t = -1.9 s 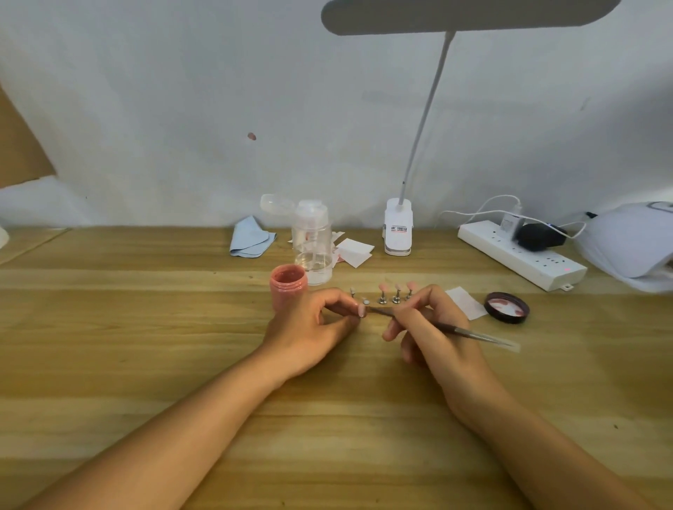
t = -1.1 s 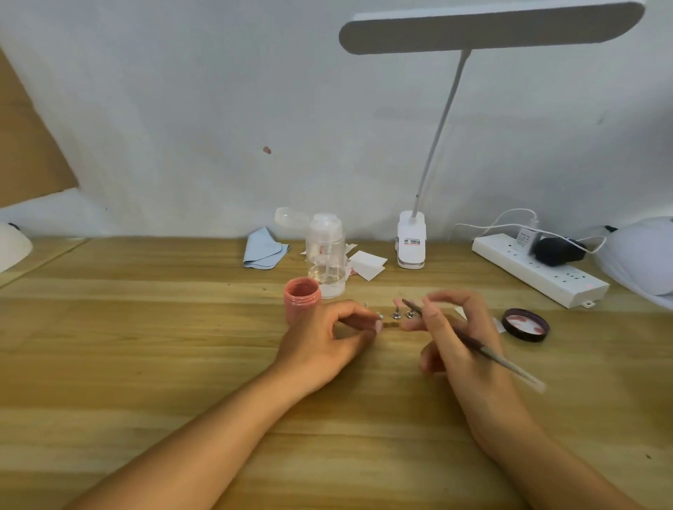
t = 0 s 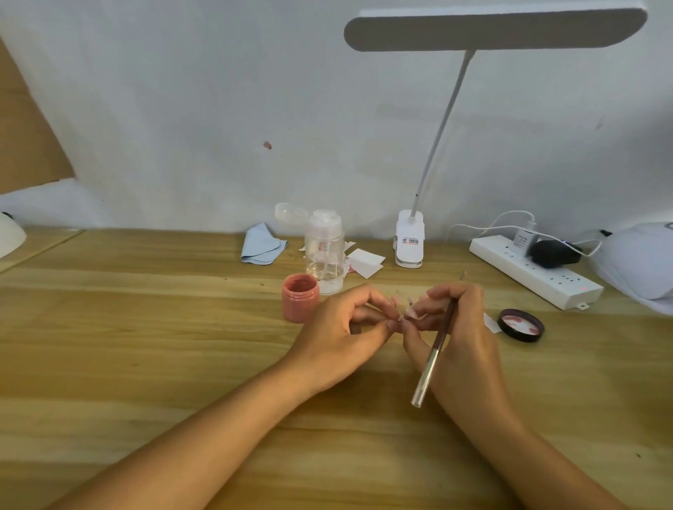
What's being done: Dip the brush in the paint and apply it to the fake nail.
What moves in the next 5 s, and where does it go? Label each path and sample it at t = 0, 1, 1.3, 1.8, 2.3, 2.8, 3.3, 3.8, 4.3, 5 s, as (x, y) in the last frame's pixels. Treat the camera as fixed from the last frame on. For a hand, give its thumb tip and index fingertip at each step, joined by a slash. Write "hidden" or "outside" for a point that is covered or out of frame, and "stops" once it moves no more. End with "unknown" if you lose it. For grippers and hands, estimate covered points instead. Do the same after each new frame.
thin nail brush with brown handle: (441, 339) (419, 351) (409, 351) (409, 347) (501, 344) (502, 333) (499, 332) (515, 329) (495, 344) (500, 345)
wooden nail display stand: (406, 321) (390, 337) (387, 337) (389, 335) (393, 330) stops
fake nail on metal peg: (399, 319) (389, 335) (389, 334) (391, 332) (384, 327) stops
fake nail on metal peg: hidden (377, 339) (377, 340) (375, 332) (366, 327) stops
left hand: (399, 324)/(400, 317) (382, 350)/(389, 330) (383, 351)/(389, 328) (387, 347)/(387, 325) (367, 336)/(381, 319) stops
right hand: (400, 328)/(426, 298) (401, 339)/(411, 317) (397, 334)/(403, 323) (395, 345)/(401, 319) (468, 284)/(459, 278) (427, 315)/(437, 318) (427, 311)/(434, 322) (452, 302)/(457, 307) (429, 310)/(443, 329) (431, 308)/(441, 328)

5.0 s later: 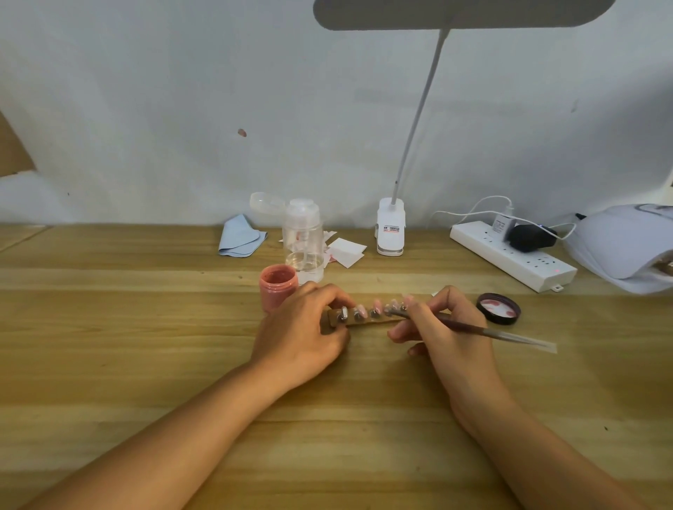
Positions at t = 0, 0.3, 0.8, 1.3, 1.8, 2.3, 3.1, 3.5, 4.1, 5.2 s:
thin nail brush with brown handle: (473, 330) (478, 334) (518, 325) (507, 323) (484, 317) (462, 320) (395, 258) (303, 246) (307, 252) (441, 327)
wooden nail display stand: (370, 317) (370, 316) (371, 316) (376, 314) (376, 316) (383, 312) (373, 300) stops
fake nail on metal peg: (359, 313) (357, 315) (360, 314) (360, 308) (360, 308) (367, 295) stops
fake nail on metal peg: (343, 314) (342, 317) (344, 315) (343, 306) (343, 308) (342, 309) (350, 319) hidden hidden (358, 318)
left hand: (344, 325)/(355, 306) (342, 325)/(355, 305) (342, 326)/(358, 307) (346, 319)/(345, 309) (348, 317)/(341, 312) (345, 318)/(345, 310) (340, 323)/(346, 323) (344, 315)/(334, 331) (344, 317)/(334, 332) (355, 325)/(361, 325)
right hand: (407, 296)/(417, 315) (419, 286)/(433, 290) (462, 289)/(470, 293) (450, 283)/(459, 296) (470, 273)/(446, 275) (444, 275)/(449, 278) (371, 254)/(350, 253) (286, 249)/(298, 259) (293, 257)/(294, 263) (385, 293)/(393, 308)

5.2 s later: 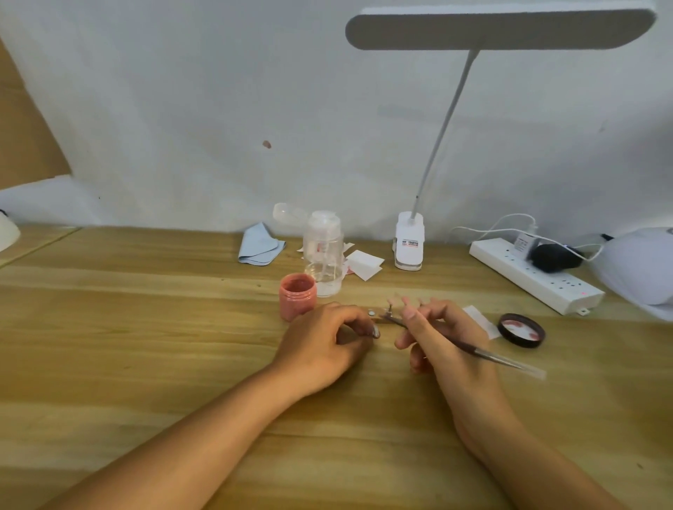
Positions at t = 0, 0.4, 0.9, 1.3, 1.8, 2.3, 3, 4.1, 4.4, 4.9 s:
thin nail brush with brown handle: (463, 346) (460, 346) (464, 348) (451, 354) (449, 357) (451, 358) (450, 328) (446, 313) (462, 345) (455, 344)
right hand: (405, 308)/(413, 323) (407, 306)/(411, 311) (403, 315)/(415, 327) (394, 325)/(407, 336) (387, 328)/(407, 334) (389, 326)/(408, 334) (415, 303)/(396, 293) (399, 289)/(398, 301) (414, 319)/(424, 336) (412, 318)/(421, 335)

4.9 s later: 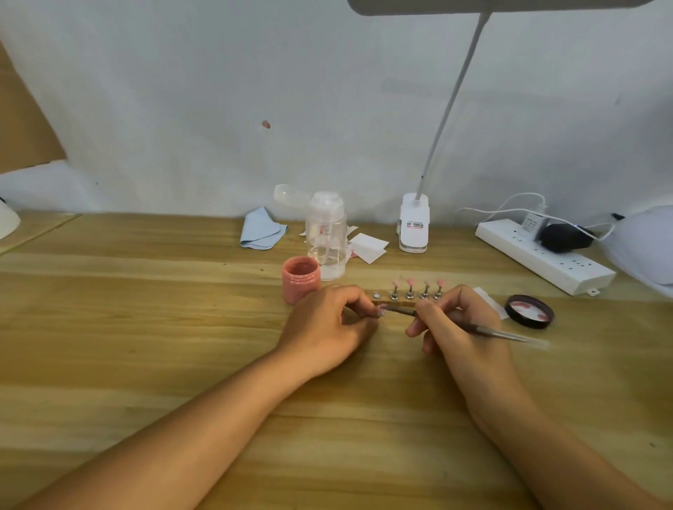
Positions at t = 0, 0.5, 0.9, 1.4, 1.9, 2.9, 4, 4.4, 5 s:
thin nail brush with brown handle: (465, 326) (467, 324) (468, 325) (469, 322) (471, 321) (454, 328) (376, 237) (343, 246) (471, 314)
right hand: (420, 300)/(430, 317) (425, 298)/(434, 316) (426, 300)/(433, 316) (425, 300)/(434, 313) (415, 304)/(426, 309) (389, 295)/(399, 290) (355, 229)/(358, 239) (320, 244)/(325, 247) (425, 295)/(433, 305)

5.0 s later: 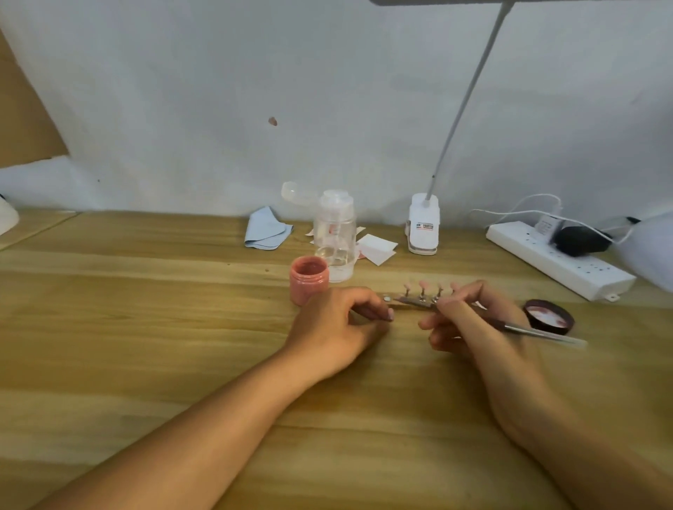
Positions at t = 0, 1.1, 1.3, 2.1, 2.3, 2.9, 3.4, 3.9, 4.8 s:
thin nail brush with brown handle: (488, 321) (490, 335) (482, 336) (487, 336) (491, 336) (490, 337) (494, 335) (484, 339) (489, 335)
right hand: (437, 299)/(446, 310) (431, 316)/(442, 317) (426, 319)/(438, 318) (427, 319)/(440, 318) (432, 318)/(444, 317) (431, 317)/(445, 317) (430, 314)/(440, 315) (423, 319)/(435, 322) (429, 311)/(439, 324)

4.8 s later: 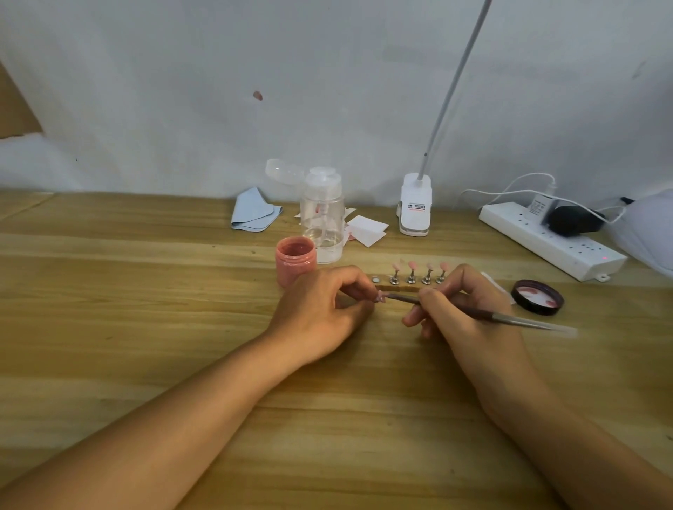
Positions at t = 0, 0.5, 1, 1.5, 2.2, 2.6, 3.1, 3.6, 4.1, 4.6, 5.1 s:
right hand: (419, 290)/(429, 303) (417, 291)/(429, 303) (427, 271)/(429, 276) (417, 291)/(428, 302) (411, 288)/(422, 299) (414, 289)/(422, 297) (412, 291)/(423, 301) (416, 282)/(428, 295) (415, 284)/(424, 301) stops

